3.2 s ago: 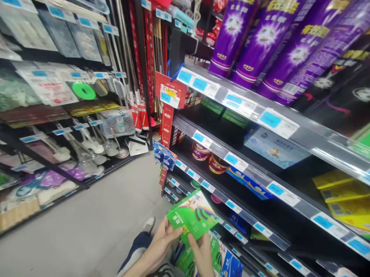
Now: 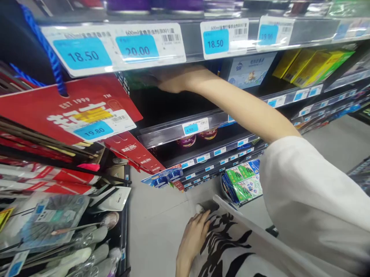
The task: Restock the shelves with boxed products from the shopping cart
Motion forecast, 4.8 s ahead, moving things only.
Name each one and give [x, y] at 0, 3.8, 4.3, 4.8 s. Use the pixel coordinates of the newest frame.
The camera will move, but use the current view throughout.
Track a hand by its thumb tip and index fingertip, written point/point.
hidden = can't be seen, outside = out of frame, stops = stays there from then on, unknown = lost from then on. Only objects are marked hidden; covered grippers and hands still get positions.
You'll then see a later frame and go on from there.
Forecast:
green mosquito coil box: [242, 192] hidden hidden [268, 192]

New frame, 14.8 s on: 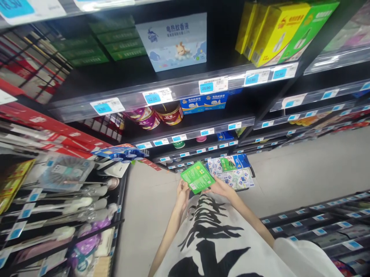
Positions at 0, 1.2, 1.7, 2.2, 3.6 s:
green mosquito coil box: [198, 178] [189, 190] [191, 192] [193, 191] [85, 78]
left hand: [187, 181]/[186, 178] [183, 189]/[185, 188] [187, 189]/[189, 189] unknown
right hand: [210, 175]/[202, 178] [199, 187]/[200, 183] [193, 210]/[198, 206] [200, 206]/[199, 206] [217, 190]/[215, 192]

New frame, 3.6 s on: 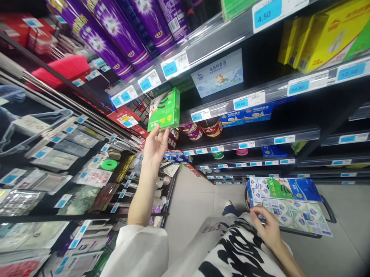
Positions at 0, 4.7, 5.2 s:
green mosquito coil box: [280, 188] [267, 190] [251, 185]
right hand: [253, 212]/[251, 213] [260, 194]/[275, 194] unknown

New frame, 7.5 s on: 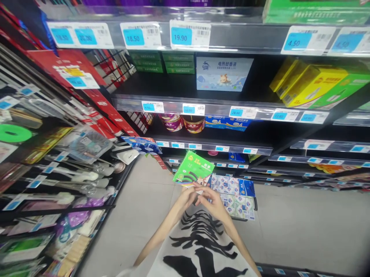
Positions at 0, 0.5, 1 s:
green mosquito coil box: [194, 170] [191, 171] [207, 176]
left hand: [199, 188]/[199, 185] [200, 188]/[199, 177] [188, 184]/[190, 166]
right hand: [198, 197]/[194, 191] [206, 190]/[206, 190] unknown

